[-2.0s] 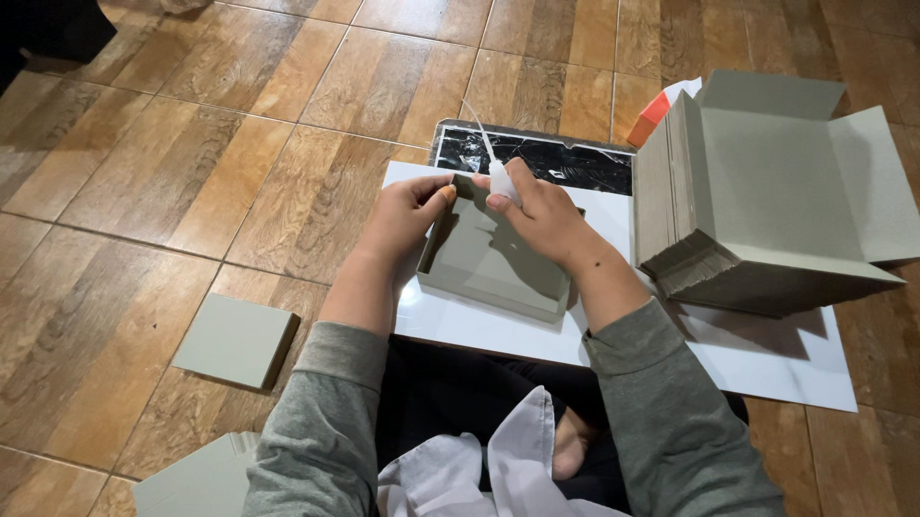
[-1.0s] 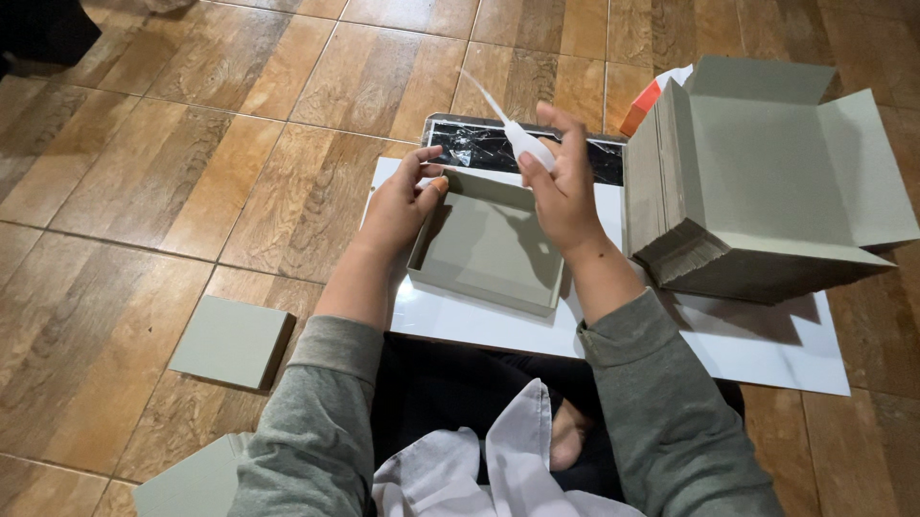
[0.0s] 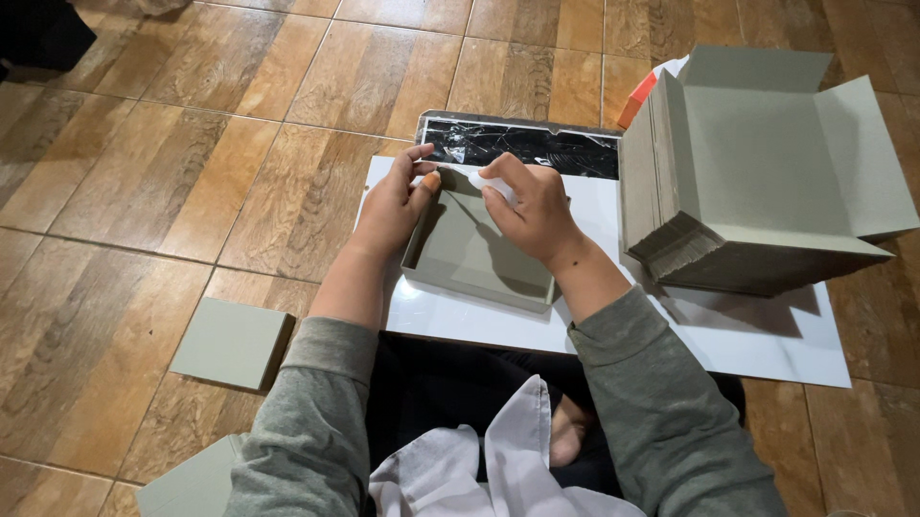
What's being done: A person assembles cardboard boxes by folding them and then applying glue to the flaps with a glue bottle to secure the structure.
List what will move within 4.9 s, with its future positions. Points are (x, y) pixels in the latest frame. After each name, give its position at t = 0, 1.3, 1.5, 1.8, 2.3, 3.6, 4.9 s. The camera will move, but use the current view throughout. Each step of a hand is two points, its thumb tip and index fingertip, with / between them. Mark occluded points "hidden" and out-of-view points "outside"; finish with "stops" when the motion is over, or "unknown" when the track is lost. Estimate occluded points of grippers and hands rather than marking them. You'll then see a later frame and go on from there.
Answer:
white glue bottle with long nozzle: (494, 185) (499, 186) (500, 186) (484, 197) (512, 172) (554, 121) (572, 137)
grey-green cardboard tray: (482, 240) (481, 241) (480, 240) (480, 242) (481, 239) (237, 266) (197, 344)
left hand: (435, 179)/(430, 149) (433, 179)/(429, 150) (433, 179)/(428, 150) (433, 180)/(427, 151) (434, 181)/(427, 150) (191, 294)/(181, 274) (186, 379)/(172, 385)
right hand: (487, 184)/(485, 180) (493, 188)/(492, 183) (496, 187)/(493, 184) (478, 196)/(480, 191) (504, 177)/(503, 166) (557, 128)/(566, 116) (576, 142)/(568, 138)

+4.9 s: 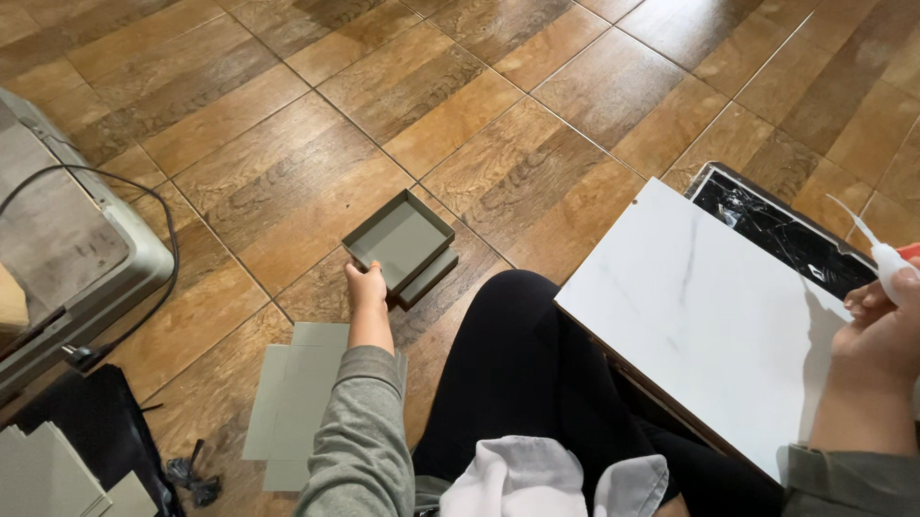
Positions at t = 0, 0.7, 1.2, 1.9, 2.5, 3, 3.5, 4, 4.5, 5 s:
white glue bottle with long nozzle: (893, 270) (893, 271) outside outside outside (784, 319) (827, 246) (819, 268) (809, 255) (811, 257)
grey-green cardboard tray: (400, 241) (403, 242) (424, 252) stops
grey-green cardboard box blank with flaps: outside outside outside outside outside (758, 324) (754, 330) (751, 338) stops
left hand: (371, 262)/(354, 259) (373, 264)/(349, 264) (412, 236)/(369, 225) (793, 349)/(786, 300) (824, 328)/(821, 301) (721, 271)/(696, 215) (728, 269)/(731, 224) (733, 272)/(741, 232) stops
right hand: (897, 277)/(883, 268) (898, 275)/(897, 268) outside outside outside (751, 317)/(767, 321) (794, 253)/(818, 244) (798, 261)/(810, 259) stops

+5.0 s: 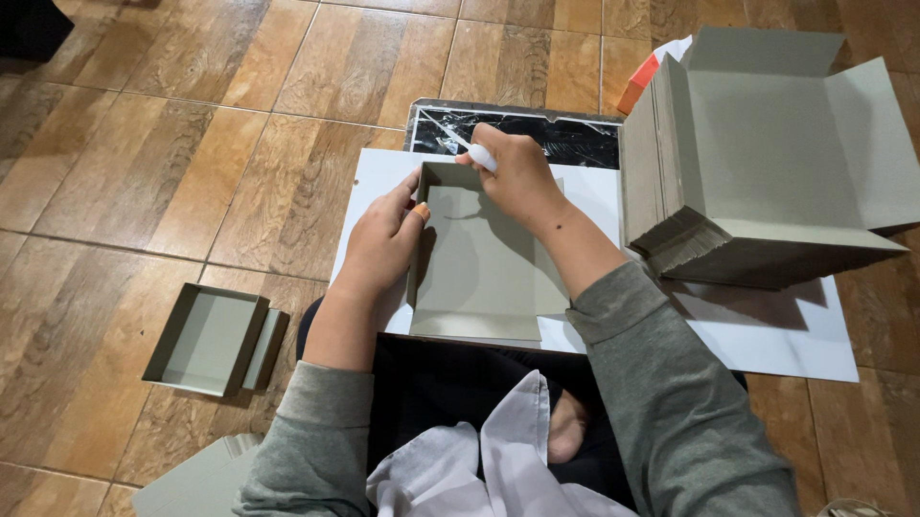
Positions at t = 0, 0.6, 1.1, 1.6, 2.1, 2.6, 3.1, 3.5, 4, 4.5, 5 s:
white glue bottle with long nozzle: (482, 157) (480, 158) (479, 159) (483, 158) (511, 158) (515, 151) (487, 177) (483, 179) (472, 190) (516, 146) (481, 180)
left hand: (424, 206)/(417, 167) (425, 203)/(419, 166) (426, 198)/(417, 170) (427, 191)/(424, 164) (423, 191)/(421, 165) (422, 188)/(419, 163) (424, 189)/(420, 164) (425, 189)/(421, 164) (424, 188)/(420, 163) (423, 192)/(422, 166) (406, 208)/(390, 195)
right hand: (480, 162)/(474, 160) (483, 164)/(476, 163) (482, 167)/(475, 164) (475, 164)/(473, 158) (504, 170)/(511, 152) (516, 156)/(516, 137) (491, 182)/(486, 171) (488, 186)/(484, 176) (475, 194)/(474, 181) (516, 157)/(518, 145) (475, 199)/(491, 190)

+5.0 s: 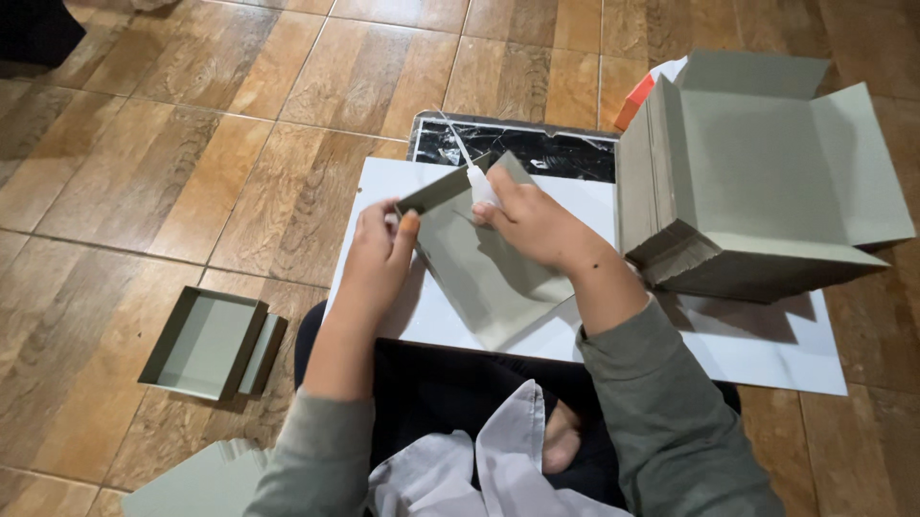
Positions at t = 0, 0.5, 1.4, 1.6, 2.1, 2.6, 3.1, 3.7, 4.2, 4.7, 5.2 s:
white glue bottle with long nozzle: (482, 190) (477, 175) (487, 169) (484, 171) (483, 170) (483, 173) (517, 157) (493, 185) (477, 196) (483, 193) (514, 169)
left hand: (408, 215)/(392, 203) (397, 271)/(397, 266) (432, 189)/(435, 170) (429, 187)/(433, 169) (429, 188)/(433, 169) (431, 188)/(430, 156) (431, 191)/(431, 160) stops
right hand: (476, 208)/(490, 200) (459, 209)/(475, 197) (471, 181)/(487, 176) (469, 182)/(486, 175) (470, 181)/(486, 174) (469, 183)/(485, 176) (512, 160)/(520, 129) (489, 183)/(484, 178) (476, 194)/(476, 190) (481, 188)/(479, 185) (508, 173)/(504, 159)

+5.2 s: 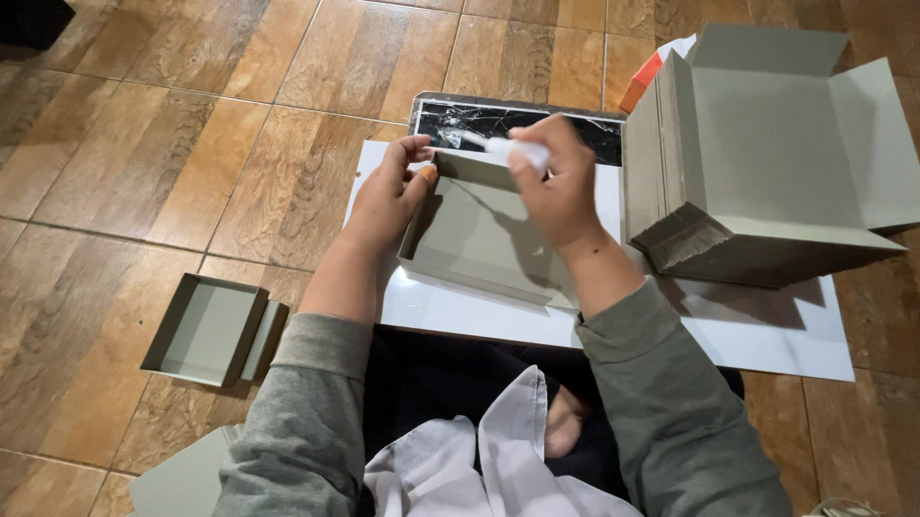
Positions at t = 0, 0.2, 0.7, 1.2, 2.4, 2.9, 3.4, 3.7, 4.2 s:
white glue bottle with long nozzle: (517, 151) (521, 127) (479, 183) (499, 138) (478, 160) (479, 161) (491, 146) (520, 133) (490, 173)
left hand: (432, 175)/(427, 146) (425, 175)/(417, 146) (425, 265)/(410, 231) (412, 228)/(407, 209) (422, 184)/(423, 158) (423, 185)/(416, 151) stops
right hand: (512, 155)/(508, 141) (509, 143)/(527, 107) (473, 199)/(496, 186) (471, 174)/(493, 158) (464, 172)/(483, 163) (465, 176)/(485, 165) (469, 164)/(485, 152) (519, 141)/(527, 114) (490, 174)/(486, 164)

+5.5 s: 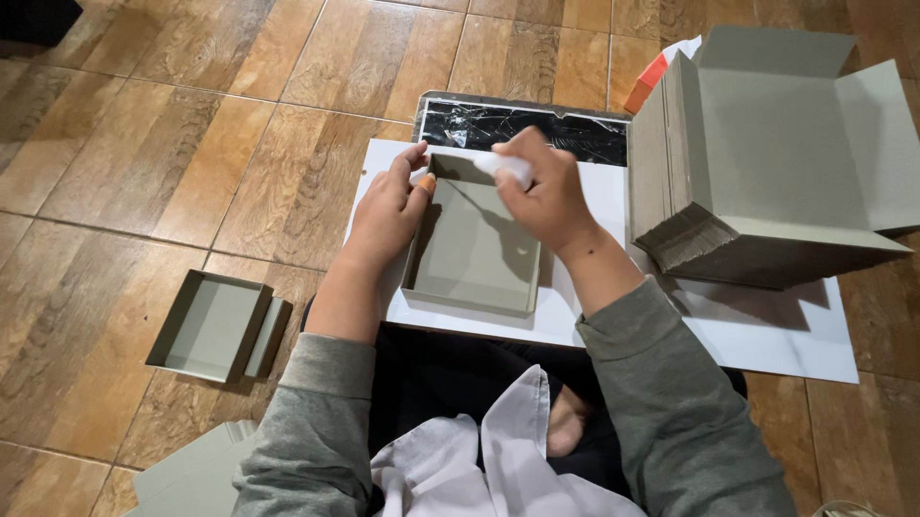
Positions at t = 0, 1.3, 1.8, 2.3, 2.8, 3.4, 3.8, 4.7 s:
white glue bottle with long nozzle: (505, 168) (494, 158) (482, 162) (483, 163) (482, 165) (519, 131) (496, 180) (475, 190)
left hand: (430, 183)/(423, 148) (399, 225)/(399, 229) (431, 180)/(433, 169) (424, 177)/(427, 165) (424, 177)/(428, 161) stops
right hand: (499, 175)/(499, 162) (466, 179)/(483, 171) (464, 179)/(479, 168) (461, 180)/(479, 168) (462, 181)/(478, 169) (515, 145)/(519, 114) (496, 183)/(494, 173) (480, 198)/(473, 188)

